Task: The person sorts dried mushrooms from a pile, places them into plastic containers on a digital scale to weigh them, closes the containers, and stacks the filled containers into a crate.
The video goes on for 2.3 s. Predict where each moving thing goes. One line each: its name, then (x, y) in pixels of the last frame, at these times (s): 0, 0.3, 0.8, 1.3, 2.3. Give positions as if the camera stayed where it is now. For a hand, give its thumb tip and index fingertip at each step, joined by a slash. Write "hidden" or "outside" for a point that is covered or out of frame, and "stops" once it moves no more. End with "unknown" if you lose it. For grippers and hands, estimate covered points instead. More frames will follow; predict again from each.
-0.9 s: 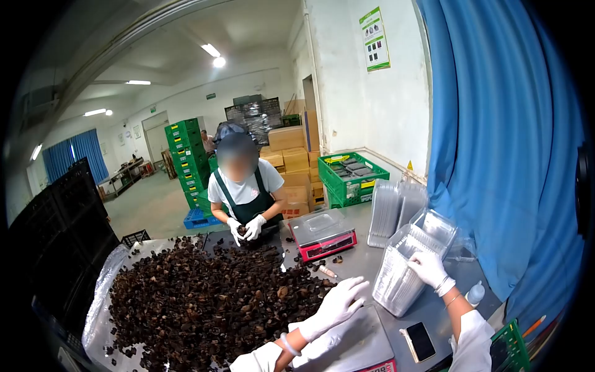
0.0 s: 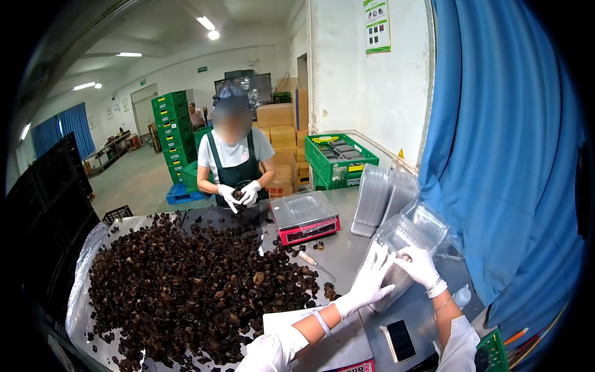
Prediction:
clear plastic clamshell container: (398, 238) (401, 239) (414, 226) (345, 286) (297, 344)
left hand: (392, 287)/(392, 253) (393, 288)/(393, 252) (391, 286)/(392, 251) (296, 346)/(298, 327) outside/(202, 371)
right hand: (396, 262)/(399, 257) (404, 255)/(402, 254) (423, 240)/(425, 237) (366, 327)/(363, 320) outside/(224, 366)

